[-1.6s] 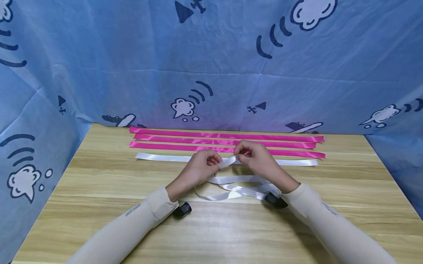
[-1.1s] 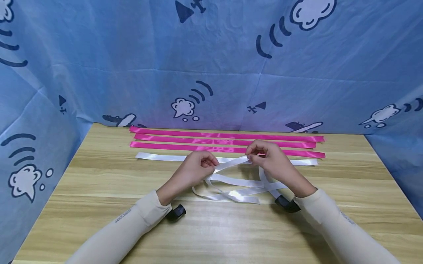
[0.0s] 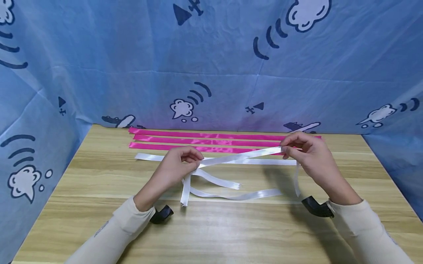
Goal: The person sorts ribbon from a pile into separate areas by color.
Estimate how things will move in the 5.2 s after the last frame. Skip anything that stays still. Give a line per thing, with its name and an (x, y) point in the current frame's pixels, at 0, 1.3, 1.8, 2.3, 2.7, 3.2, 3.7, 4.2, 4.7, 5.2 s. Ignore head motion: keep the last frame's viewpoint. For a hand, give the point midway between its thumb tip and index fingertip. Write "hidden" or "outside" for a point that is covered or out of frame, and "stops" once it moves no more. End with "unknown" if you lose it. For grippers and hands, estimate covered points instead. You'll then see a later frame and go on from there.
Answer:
white satin ribbon: (237, 157) (241, 155) (241, 153) (242, 153) (239, 152) (236, 151) (232, 149) (229, 148) (226, 153) (225, 160)
left hand: (208, 162) (197, 160) (189, 156) (183, 154) (173, 152) (159, 148) (146, 143) (141, 141) (147, 147) (154, 153)
right hand: (288, 147) (310, 144) (314, 144) (322, 144) (326, 144) (330, 145) (335, 145) (332, 146) (318, 154) (310, 159)

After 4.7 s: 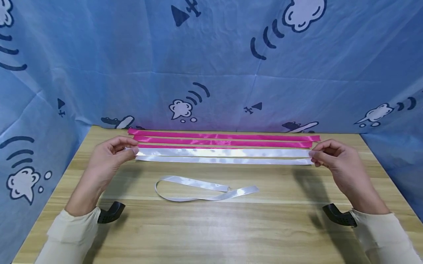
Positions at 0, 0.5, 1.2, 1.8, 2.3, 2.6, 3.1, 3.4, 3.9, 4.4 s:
white satin ribbon: (225, 153) (223, 159) (224, 168) stops
left hand: (146, 147) (153, 154) (159, 161) (157, 161) (147, 162) (149, 169) (159, 175) (164, 177) (167, 178) (167, 181)
right hand: (316, 153) (308, 158) (302, 167) (305, 167) (309, 159) (297, 156) (258, 159) (231, 164) (194, 176) (179, 179)

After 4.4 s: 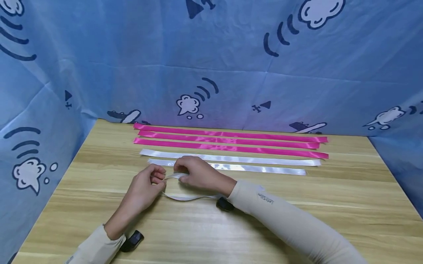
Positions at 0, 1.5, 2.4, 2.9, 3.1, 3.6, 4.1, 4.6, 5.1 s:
white satin ribbon: (165, 183) (175, 168) (189, 159) (200, 155) (205, 155) (215, 154) (221, 155) (225, 155) (226, 158)
left hand: (172, 177) (177, 169) (171, 162) (165, 159) (164, 159) (161, 158) (155, 156) (150, 153) (147, 153)
right hand: (185, 175) (216, 155) (244, 147) (260, 145) (269, 145) (290, 145) (306, 147) (317, 150) (323, 155)

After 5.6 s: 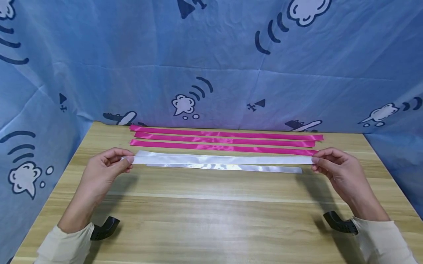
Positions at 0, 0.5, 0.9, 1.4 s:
white satin ribbon: (222, 160) (220, 166) (220, 172) (220, 175)
left hand: (142, 156) (142, 160) (144, 165) (144, 168)
right hand: (319, 157) (314, 165) (310, 171) (307, 176)

